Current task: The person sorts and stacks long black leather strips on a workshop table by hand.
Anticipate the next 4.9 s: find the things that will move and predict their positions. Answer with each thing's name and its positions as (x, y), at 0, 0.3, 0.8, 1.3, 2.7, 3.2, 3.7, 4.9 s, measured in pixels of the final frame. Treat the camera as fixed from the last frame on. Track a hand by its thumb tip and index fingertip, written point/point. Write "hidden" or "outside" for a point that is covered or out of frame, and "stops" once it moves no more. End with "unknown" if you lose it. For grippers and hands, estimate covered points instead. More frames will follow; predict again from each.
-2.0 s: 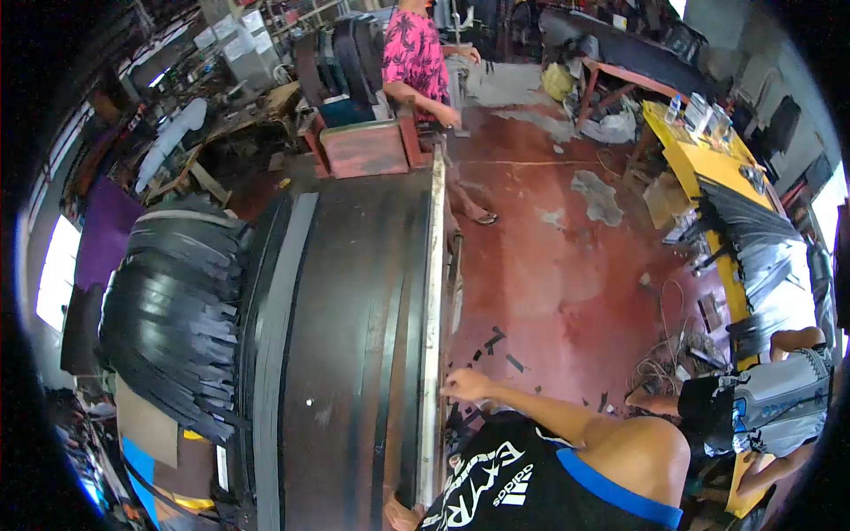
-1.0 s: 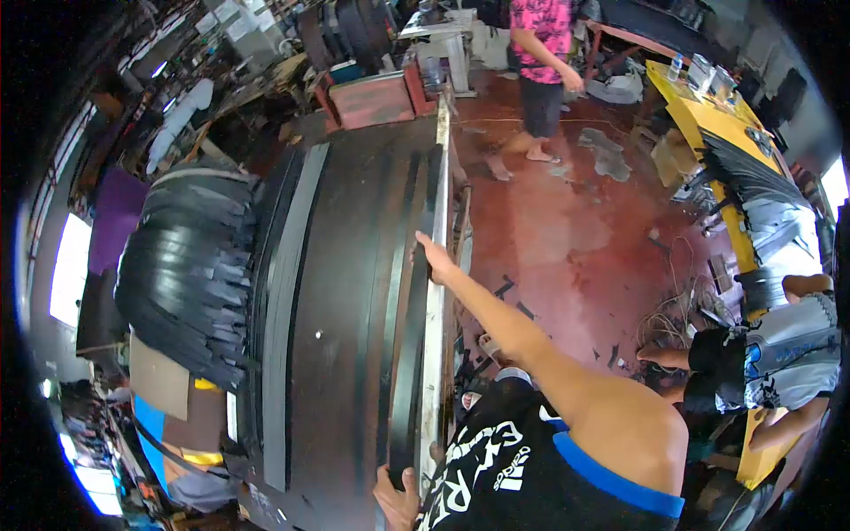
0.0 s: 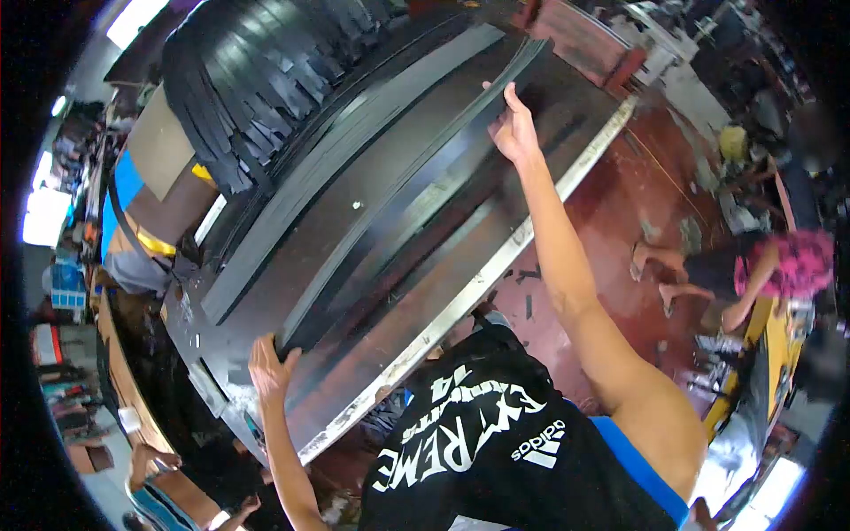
bundle of long black leather strips: (402, 199) (394, 190) (359, 229) (339, 237) (339, 248) stops
left hand: (298, 349)/(274, 335) (309, 295)/(288, 288) (306, 291)/(284, 282) (300, 296)/(280, 290) (276, 349)/(262, 337) stops
right hand: (511, 83)/(489, 85) (467, 108)/(460, 115) (355, 211)/(349, 188) (322, 265)/(305, 250) stops

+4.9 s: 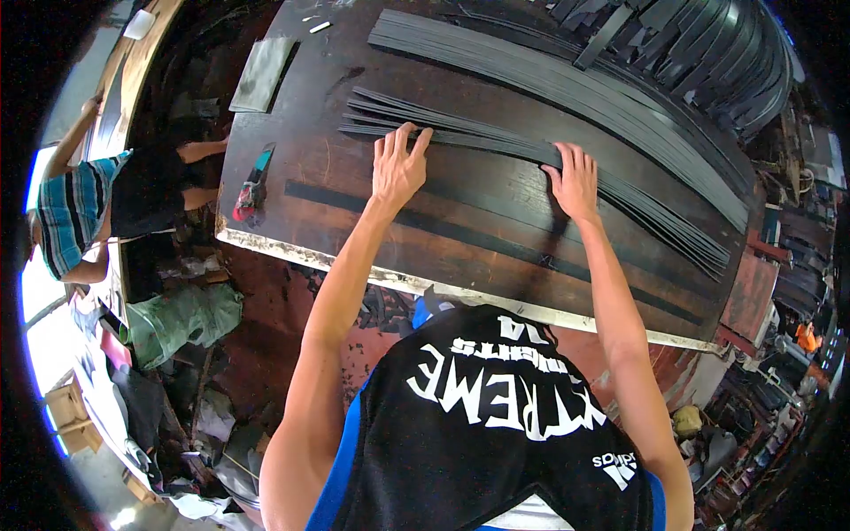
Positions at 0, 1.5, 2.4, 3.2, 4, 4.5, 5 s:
bundle of long black leather strips: (537, 151) (549, 155) (557, 163) (519, 141) (504, 131) (508, 136) (500, 118)
left hand: (418, 152)/(429, 127) (430, 145)/(437, 119) (436, 143)/(442, 112) (431, 141)/(439, 112) (425, 140)/(429, 110) (385, 100)/(391, 73) (320, 34)/(314, 23)
right hand: (544, 166)/(558, 143) (545, 166)/(559, 144) (545, 167)/(560, 144) (455, 143)/(465, 113) (451, 139)/(463, 112) (449, 146)/(466, 112) (386, 42)/(396, 13)

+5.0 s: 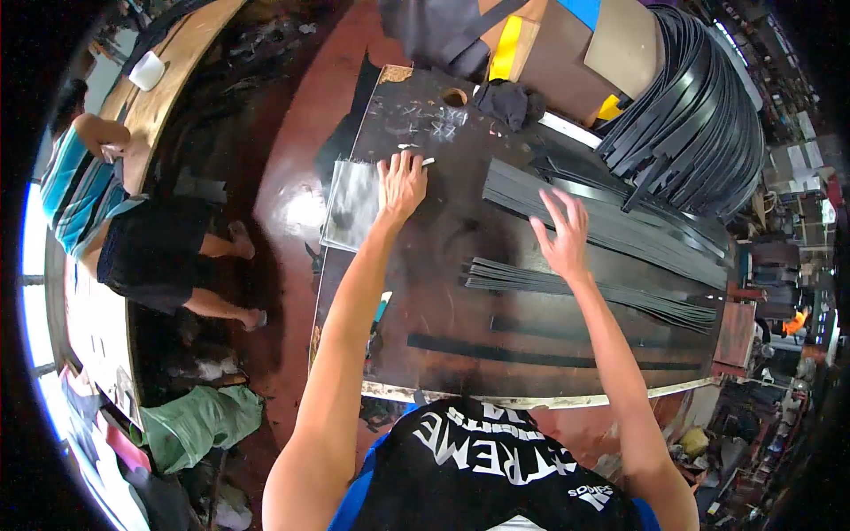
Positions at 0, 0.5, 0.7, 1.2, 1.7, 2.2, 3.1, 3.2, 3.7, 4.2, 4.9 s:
right hand: (533, 221)/(543, 194) (445, 144)/(447, 124) (441, 140)/(441, 120) (435, 140)/(433, 117) (436, 139)/(435, 118) (450, 144)/(449, 121) (445, 148)/(452, 121) (447, 152)/(458, 125) (446, 152)/(460, 125) (443, 151)/(456, 123) (440, 149)/(450, 122)

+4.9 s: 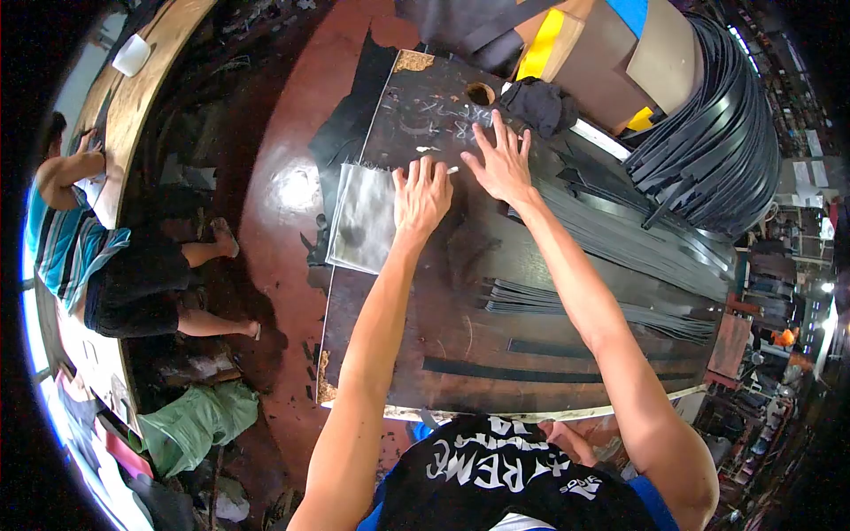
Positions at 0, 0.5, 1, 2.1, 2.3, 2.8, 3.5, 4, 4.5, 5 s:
white chalk stick: (452, 170) (452, 169) (452, 171) (450, 172) (450, 170) (449, 170) (457, 126) (454, 129) (459, 142) (472, 128)
left hand: (446, 176)/(441, 167) (446, 178)/(441, 167) (445, 177)/(440, 166) (446, 176)/(441, 167) (446, 177)/(441, 167) (448, 179)/(444, 170) (455, 129)/(456, 123) (454, 133)/(457, 124) (459, 146)/(461, 137) (470, 131)/(473, 124)

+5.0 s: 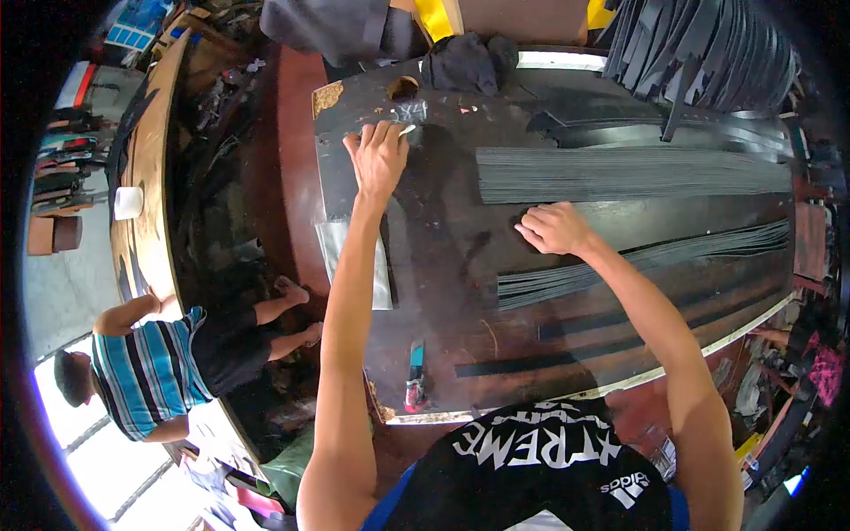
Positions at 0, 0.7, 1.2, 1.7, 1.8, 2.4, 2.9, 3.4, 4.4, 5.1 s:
bundle of long black leather strips: (643, 256) (643, 256) (643, 256) (643, 256) (643, 256) (643, 256) (717, 233) (735, 243) (748, 205) (746, 209)
white chalk stick: (406, 130) (410, 154) (396, 198) stops
left hand: (402, 136)/(400, 129) (406, 162)/(405, 151) (390, 207)/(384, 193) (484, 353)/(483, 345) (499, 355)/(499, 346) (582, 310)/(582, 296) (645, 274)/(651, 242) (634, 267)/(626, 245) (645, 225)/(642, 199) (667, 224)/(662, 196)
right hand: (519, 228)/(533, 227) (518, 227)/(533, 226) (537, 237)/(543, 234) (708, 371)/(709, 369) (700, 386)/(698, 385) (705, 312)/(705, 305) (732, 280)/(731, 277) (753, 249)/(764, 224) (769, 211)/(786, 200) (752, 211)/(776, 207)

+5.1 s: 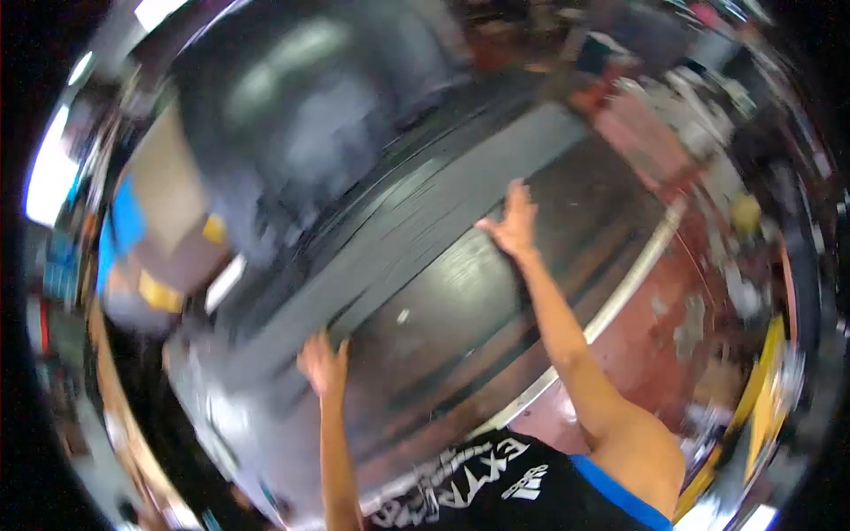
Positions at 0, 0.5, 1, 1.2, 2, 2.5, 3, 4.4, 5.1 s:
bundle of long black leather strips: (418, 258) (356, 314) (363, 306) (376, 309) stops
left hand: (345, 343)/(321, 328) (341, 378)/(309, 379) (351, 367)/(324, 359) (362, 359)/(337, 345) (394, 457)/(392, 450) (494, 494)/(497, 487) unknown
right hand: (475, 226)/(516, 182) (440, 249)/(479, 199) (428, 265)/(468, 216) (430, 261)/(472, 213) (582, 392)/(589, 384) (524, 526)/(527, 524) (565, 513)/(565, 509) (670, 475)/(667, 472) (677, 477)/(691, 453)

